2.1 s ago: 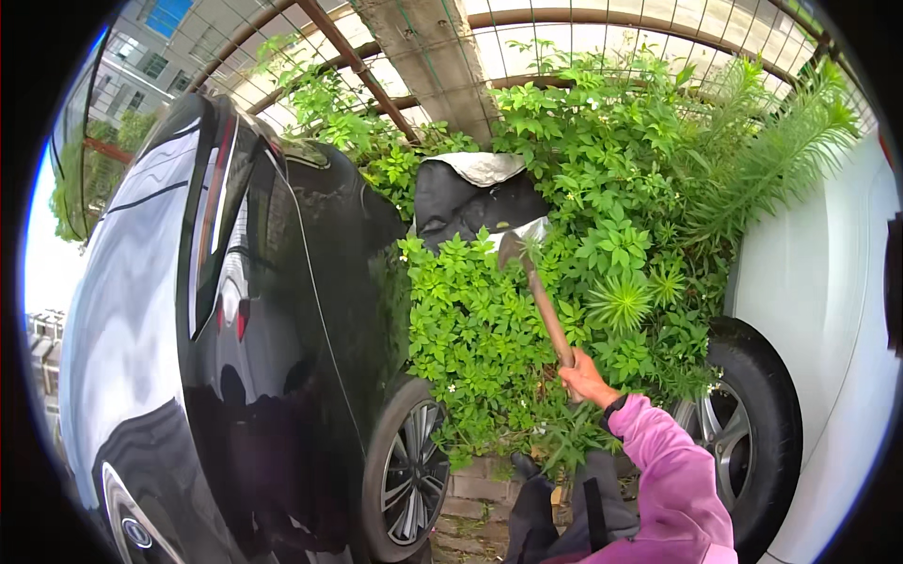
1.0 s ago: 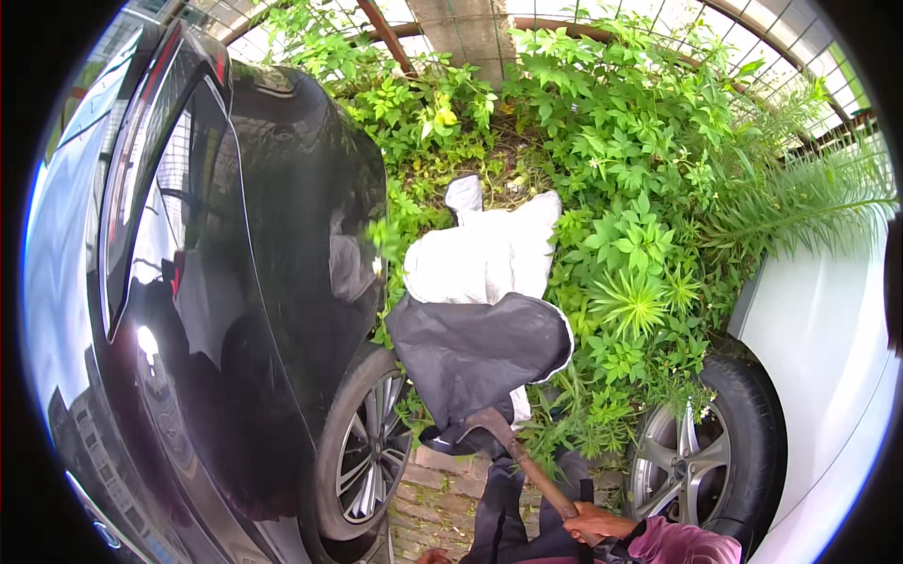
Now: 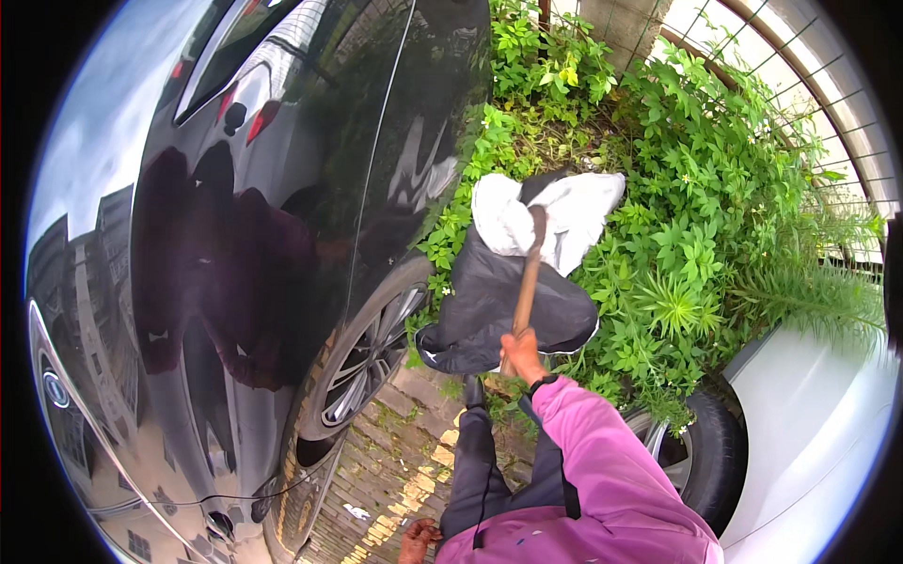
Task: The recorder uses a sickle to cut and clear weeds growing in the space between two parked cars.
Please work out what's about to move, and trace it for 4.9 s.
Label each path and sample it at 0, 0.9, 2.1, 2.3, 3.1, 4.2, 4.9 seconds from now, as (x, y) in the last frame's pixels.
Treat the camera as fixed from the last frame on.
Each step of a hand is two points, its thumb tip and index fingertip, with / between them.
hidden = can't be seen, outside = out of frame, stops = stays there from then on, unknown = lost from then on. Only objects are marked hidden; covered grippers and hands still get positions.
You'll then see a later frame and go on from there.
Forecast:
sickle with wooden handle: (529, 278) (347, 536) (367, 529) (405, 468) (587, 388) (594, 282) (627, 211)
black and white sack: (519, 275) (367, 488) (361, 520) (362, 529) (362, 529) hidden hidden
left hand: (427, 528)/(430, 522) outside outside (399, 555)/(397, 554) (409, 530)/(408, 517) (457, 444)/(452, 421) (445, 445)/(450, 425)
right hand: (507, 338)/(515, 339) (382, 548)/(388, 547) (373, 548)/(378, 550) (384, 498)/(387, 501) (570, 455)/(576, 450) (573, 345)/(579, 344) (604, 274)/(607, 278)

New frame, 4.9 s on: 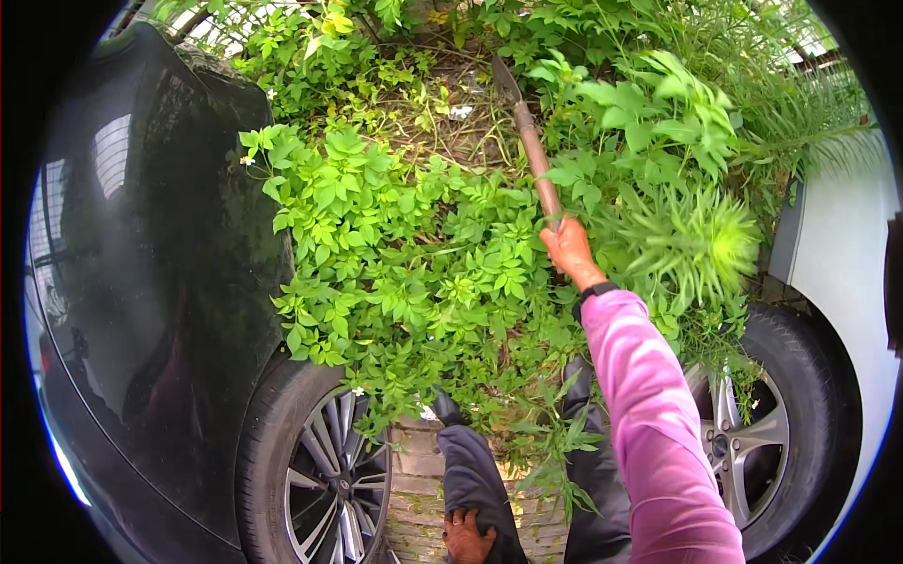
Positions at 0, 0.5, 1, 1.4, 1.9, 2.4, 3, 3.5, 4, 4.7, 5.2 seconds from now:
sickle with wooden handle: (529, 138) (509, 278) (579, 158) (569, 344) (537, 359) (647, 209) (513, 395) (570, 383) (621, 369) (588, 356) (543, 372)
bunch of green weeds: hidden hidden hidden hidden (622, 327) (580, 323) (475, 385) (555, 405) (543, 378) (516, 397) (503, 419)
left hand: (480, 529)/(471, 511) (486, 526)/(463, 507) (478, 523)/(458, 508) (477, 521)/(455, 504) (549, 207)/(536, 196) (549, 283)/(532, 289) (400, 378)/(389, 383) (539, 322)/(544, 298) (521, 318)/(510, 296) (454, 357)/(462, 350) (466, 367)/(470, 361)
right hand: (548, 240)/(555, 242) (499, 386)/(505, 384) (616, 251)/(628, 240) (562, 467)/(568, 460) (525, 486)/(524, 480) (659, 343)/(663, 334) (508, 514)/(512, 502) (488, 536)/(487, 523) (574, 489)/(581, 478) (614, 447)/(616, 436) (546, 474)/(549, 465)

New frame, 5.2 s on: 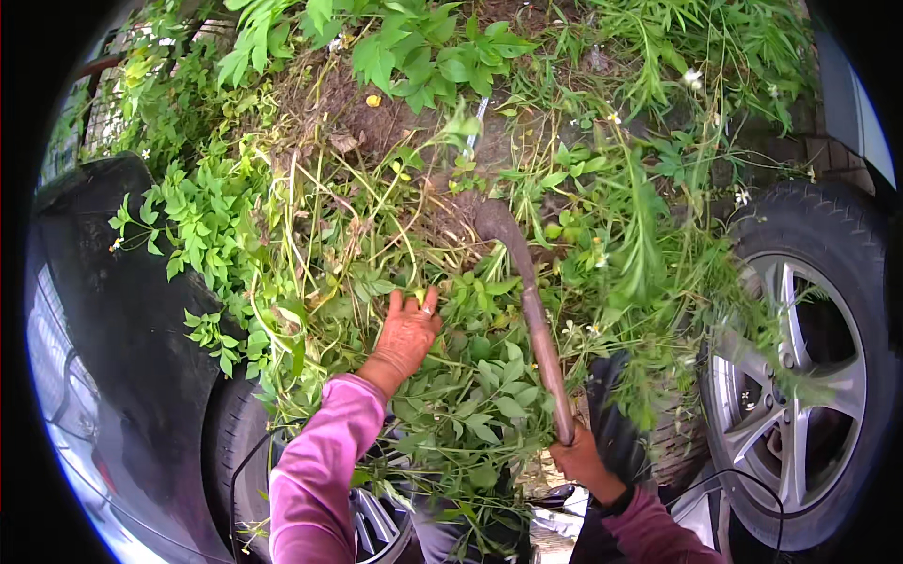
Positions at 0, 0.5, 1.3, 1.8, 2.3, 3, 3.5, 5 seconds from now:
sickle with wooden handle: (535, 310) (574, 288) (607, 260) (601, 293) (493, 161) (461, 157) (467, 248) (690, 280)
bunch of green weeds: (473, 395) (519, 337) (530, 317) (508, 344) (468, 372) (481, 378) (490, 381) (618, 278)
left hand: (425, 332)/(432, 321) (486, 248)/(483, 233) (485, 266)/(485, 263) (426, 297)/(421, 300) (419, 327)/(402, 322) (418, 346)/(407, 334) (425, 361)/(410, 345) (554, 128)/(544, 85)
right hand: (554, 445)/(558, 432) (568, 448)/(575, 434) (593, 427)/(599, 408) (593, 433)/(596, 419) (542, 326)/(540, 305) (510, 300)/(511, 289) (548, 362)/(547, 344) (657, 438)/(665, 413)

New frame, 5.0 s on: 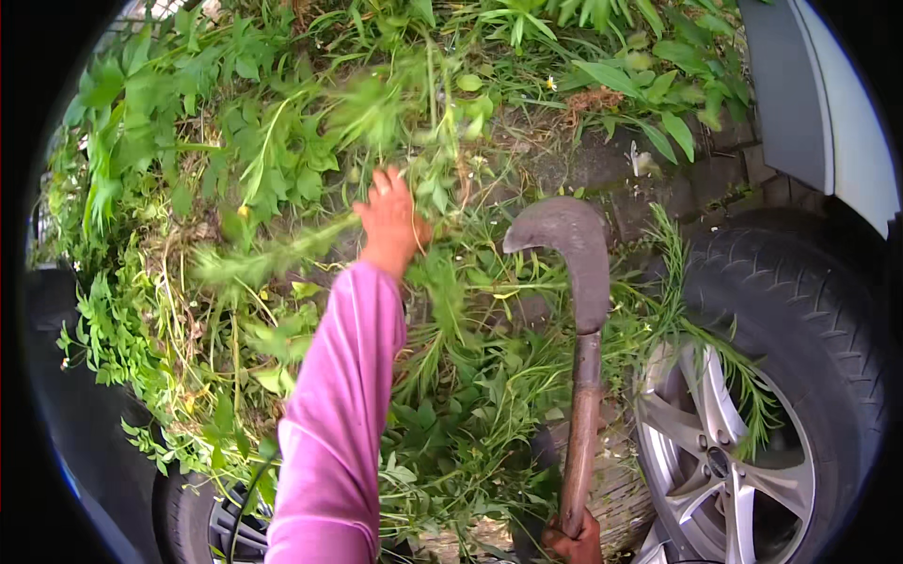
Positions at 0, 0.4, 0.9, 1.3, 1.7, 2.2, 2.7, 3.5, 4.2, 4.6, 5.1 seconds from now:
sickle with wooden handle: (588, 360) (567, 330) (531, 356) (493, 259) (470, 222) (531, 326) (533, 319) (541, 334) (529, 344) (526, 352) (545, 348)
bunch of green weeds: (459, 402) (445, 403) (426, 408) (409, 407) (404, 411) (432, 447) (429, 432) (452, 438) (421, 488) (417, 474) (454, 444)
left hand: (408, 209)/(390, 161) (388, 214)/(379, 210) (357, 238)/(355, 229) (359, 247)/(354, 238) (343, 247)/(336, 248) (405, 402)/(405, 399) (368, 278)/(346, 261) (420, 300)/(392, 281) (401, 478)/(379, 477) (429, 443)/(421, 423) (446, 391)/(450, 363)
right hand: (553, 534)/(563, 507) (556, 511)/(562, 493) (574, 463)/(577, 447) (559, 392)/(562, 378) (538, 382)/(541, 371) (565, 473)/(569, 459) (560, 458)/(570, 437) (555, 478)/(553, 456) (555, 495)/(557, 481) stops

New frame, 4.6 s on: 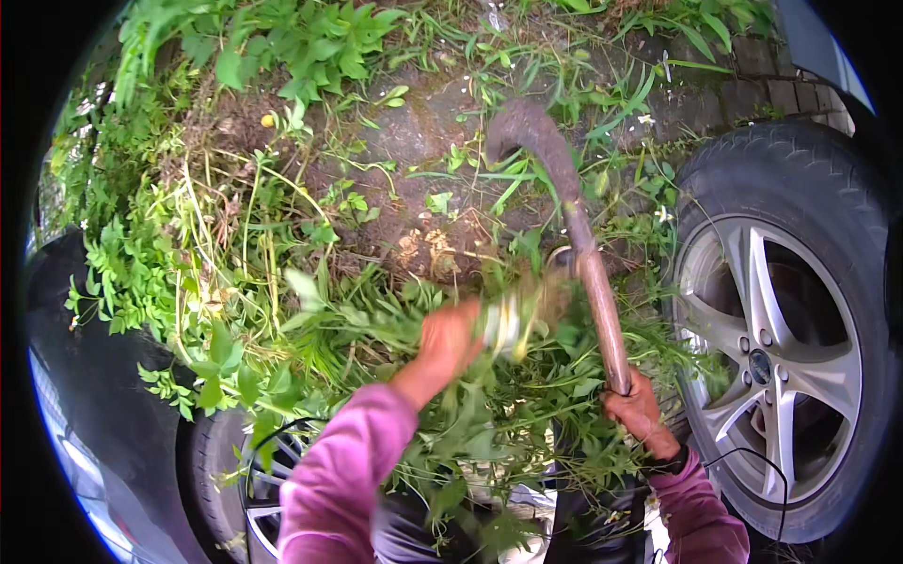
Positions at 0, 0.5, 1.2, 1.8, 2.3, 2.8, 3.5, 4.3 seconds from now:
sickle with wooden handle: (581, 240) (598, 239) (556, 229) (512, 339) (561, 275) (484, 412) (565, 386) (643, 375)
bunch of green weeds: (473, 374) (505, 347) (495, 351) (477, 423) (491, 435) (437, 465) (408, 480) (471, 266)
left hand: (485, 338)/(476, 316) (496, 290)/(498, 262) (481, 295)/(468, 284) (436, 382)/(424, 377) (437, 383)/(438, 383) (412, 427)/(415, 428) (355, 489)/(335, 482) (497, 320)/(510, 299)
right hand: (604, 398)/(608, 386) (606, 395)/(611, 382) (610, 381)/(612, 367) (597, 468)/(595, 440) (592, 451)/(593, 436) (502, 524)/(502, 517) (552, 525)/(553, 516) (614, 492)/(620, 483)

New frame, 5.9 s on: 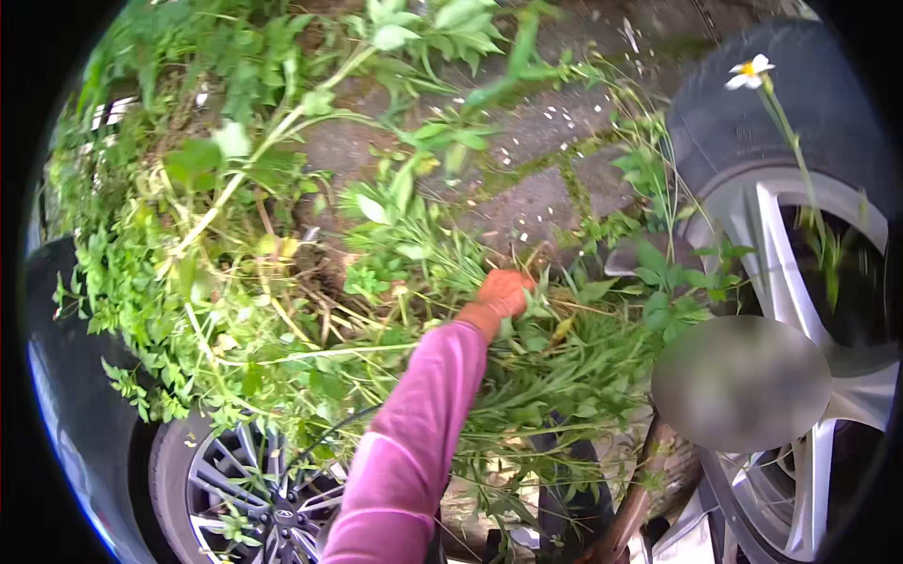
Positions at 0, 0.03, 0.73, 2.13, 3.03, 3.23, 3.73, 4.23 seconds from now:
sickle with wooden handle: (656, 437) (655, 435) (528, 401) hidden outside (118, 90) (119, 95) (185, 127)
bunch of green weeds: (501, 331) (499, 335) (338, 461) (169, 343) (280, 519) (276, 521) (320, 498) (340, 499)
left hand: (515, 298)/(519, 295) (509, 301)/(514, 298) (309, 451)/(311, 449) (155, 507)/(153, 483) outside outside outside outside
right hand: (581, 560)/(594, 547) (579, 560)/(592, 547) (555, 561)/(559, 542) unknown

